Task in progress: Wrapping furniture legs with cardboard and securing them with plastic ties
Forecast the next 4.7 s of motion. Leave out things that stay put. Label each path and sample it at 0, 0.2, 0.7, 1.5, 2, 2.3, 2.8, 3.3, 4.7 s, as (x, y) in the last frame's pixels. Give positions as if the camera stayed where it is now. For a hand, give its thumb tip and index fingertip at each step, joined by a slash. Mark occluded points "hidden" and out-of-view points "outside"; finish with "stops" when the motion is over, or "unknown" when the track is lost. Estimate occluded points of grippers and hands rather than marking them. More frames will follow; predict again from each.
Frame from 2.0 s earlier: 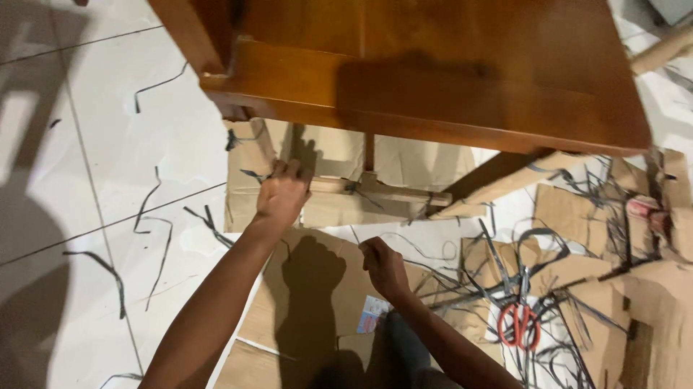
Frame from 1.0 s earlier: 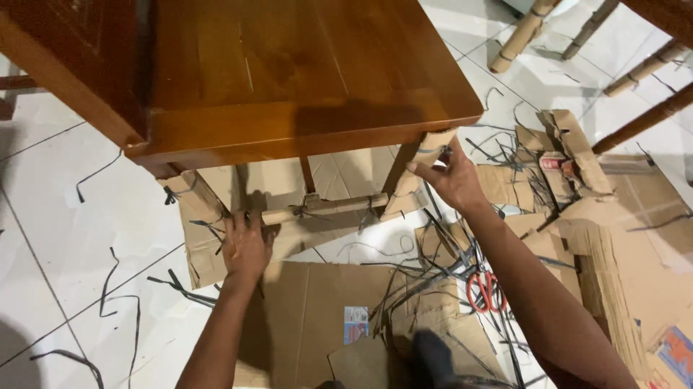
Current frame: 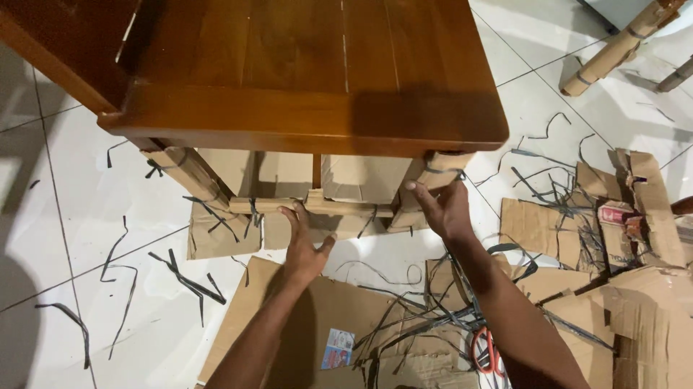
varnished wooden chair: (303, 76) (296, 66) (283, 63) (303, 74) (306, 78) (317, 50) (311, 44) (313, 52) (298, 64)
left hand: (332, 240)/(297, 204) (325, 227)/(290, 191) (289, 208)/(251, 177) (347, 240)/(325, 232) (333, 243)/(326, 231) (292, 227)/(265, 211) (242, 209)/(225, 197) (224, 215)/(203, 198) (201, 184)/(170, 181)
right hand: (403, 195)/(418, 178) (393, 186)/(412, 163) (334, 237)/(362, 204) (444, 125)/(456, 125) (441, 98)/(452, 93) (427, 111)/(453, 112) (409, 150)/(438, 152) (408, 178)/(441, 180) (370, 220)/(397, 198)

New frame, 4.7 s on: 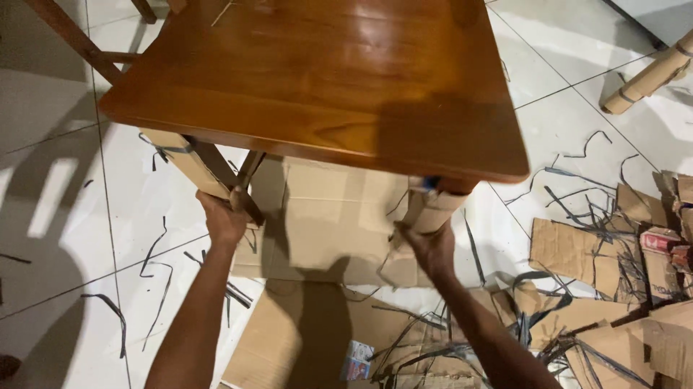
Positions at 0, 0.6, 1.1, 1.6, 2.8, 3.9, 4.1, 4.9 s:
varnished wooden chair: (330, 76) (334, 91) (341, 98) (363, 99) (405, 88) (511, 168) stops
left hand: (235, 186)/(207, 182) (370, 253)/(349, 218) (412, 250)/(379, 218) (424, 241)/(386, 233) (305, 217)/(290, 207) (564, 356)/(553, 338) (560, 376)/(553, 360) (556, 380)/(555, 378)
right hand: (393, 228)/(422, 207) (434, 234)/(433, 217) (404, 200)/(410, 189) (399, 200)/(405, 183) (408, 223)/(410, 199) outside outside outside

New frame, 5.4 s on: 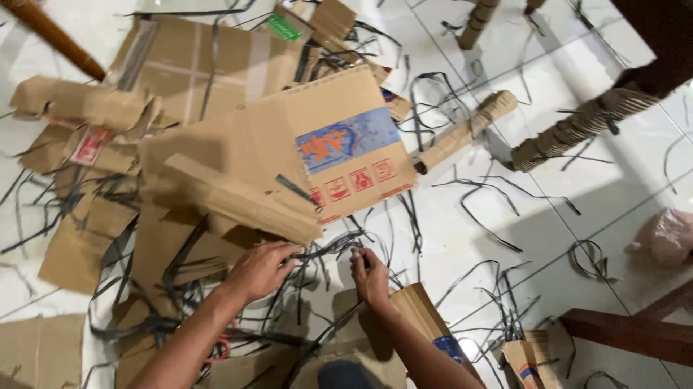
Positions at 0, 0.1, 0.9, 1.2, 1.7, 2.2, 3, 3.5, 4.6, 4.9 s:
rolled cardboard strip: (466, 132) (466, 132) (468, 132) (414, 167) (356, 195) (289, 230) outside outside outside outside
left hand: (297, 259)/(304, 250) (322, 245)/(330, 236) (360, 246)/(365, 237) (361, 218)/(359, 210) (346, 234)/(343, 222) (288, 277)/(277, 256) outside outside outside outside
right hand: (355, 254)/(350, 255) (367, 247)/(362, 249) (415, 186)/(426, 167) (371, 235)/(388, 209) (365, 261)/(355, 258) (293, 251)/(297, 238) outside outside outside outside

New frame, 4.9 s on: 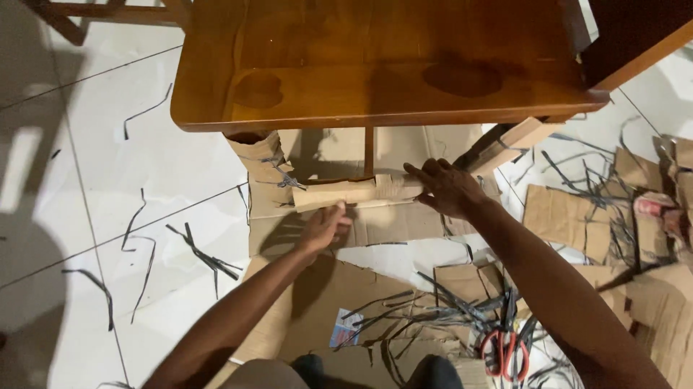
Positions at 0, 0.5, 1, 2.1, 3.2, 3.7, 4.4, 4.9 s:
rolled cardboard strip: (366, 191) (382, 194) (378, 200) (378, 194) (377, 178) stops
left hand: (341, 203)/(344, 214) (338, 212)/(337, 186) (337, 217)/(336, 204) (330, 199)/(326, 206) (333, 176)/(343, 169) (351, 193)/(353, 163) (347, 194)/(343, 187) (349, 195)/(343, 187)
right hand: (416, 199)/(412, 175) (422, 204)/(424, 187) (414, 207)/(414, 191) (423, 191)/(423, 188) (409, 192)/(406, 160) (410, 192)/(412, 175) (405, 187)/(408, 179) (395, 186)/(395, 172)

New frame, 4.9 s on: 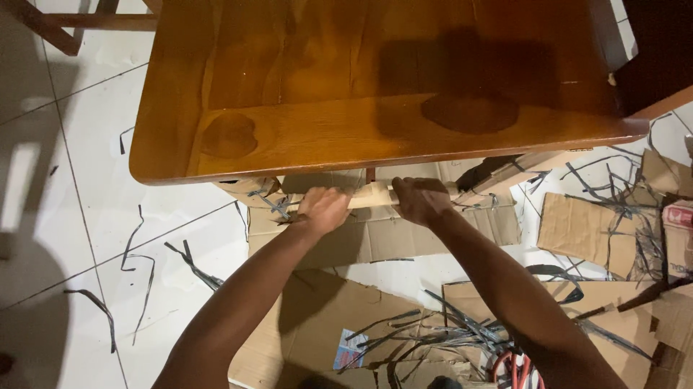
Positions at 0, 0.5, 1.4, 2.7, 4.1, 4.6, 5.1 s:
black plastic tie: hidden hidden hidden hidden (522, 338) (582, 366) (552, 292)
left hand: (350, 214)/(343, 205) (347, 209)/(337, 213) (347, 225)/(347, 196) (417, 283)/(433, 268) (460, 316)/(460, 312) (499, 333)/(493, 326) (521, 287)/(518, 290)
right hand: (398, 205)/(398, 189) (394, 204)/(398, 194) (416, 232)/(410, 193) (443, 282)/(429, 285) (551, 378)/(550, 375) outside (580, 319)/(571, 316)

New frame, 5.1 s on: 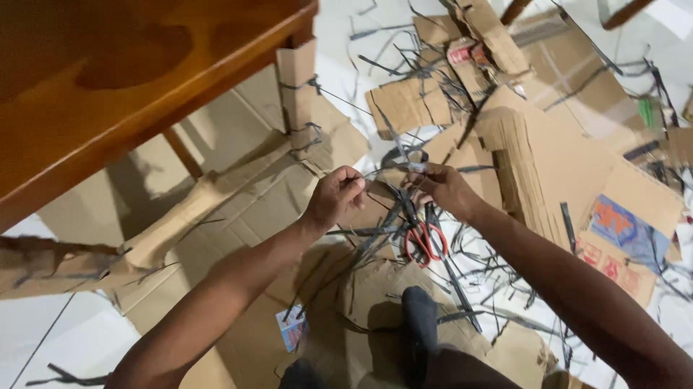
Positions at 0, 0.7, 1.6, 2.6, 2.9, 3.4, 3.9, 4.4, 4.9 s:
black plastic tie: (384, 170) (320, 181) (288, 172) (281, 174) (282, 174) (273, 168) (251, 149) (257, 149) (261, 151)
left hand: (362, 182)/(364, 185) (313, 206)/(316, 204) (260, 163)/(252, 170) (245, 145)/(238, 154) (246, 131)/(225, 138) (246, 146)/(245, 149) (247, 134)/(235, 149) (260, 156)/(258, 159) (262, 156)/(259, 152)
right hand: (411, 176)/(407, 178) (319, 156)/(316, 165) (283, 169)/(275, 171) (273, 170)/(276, 177) (274, 169)/(273, 174) (271, 168)/(266, 171) (256, 137)/(259, 148) (256, 129)/(249, 130) (263, 143)/(259, 162)

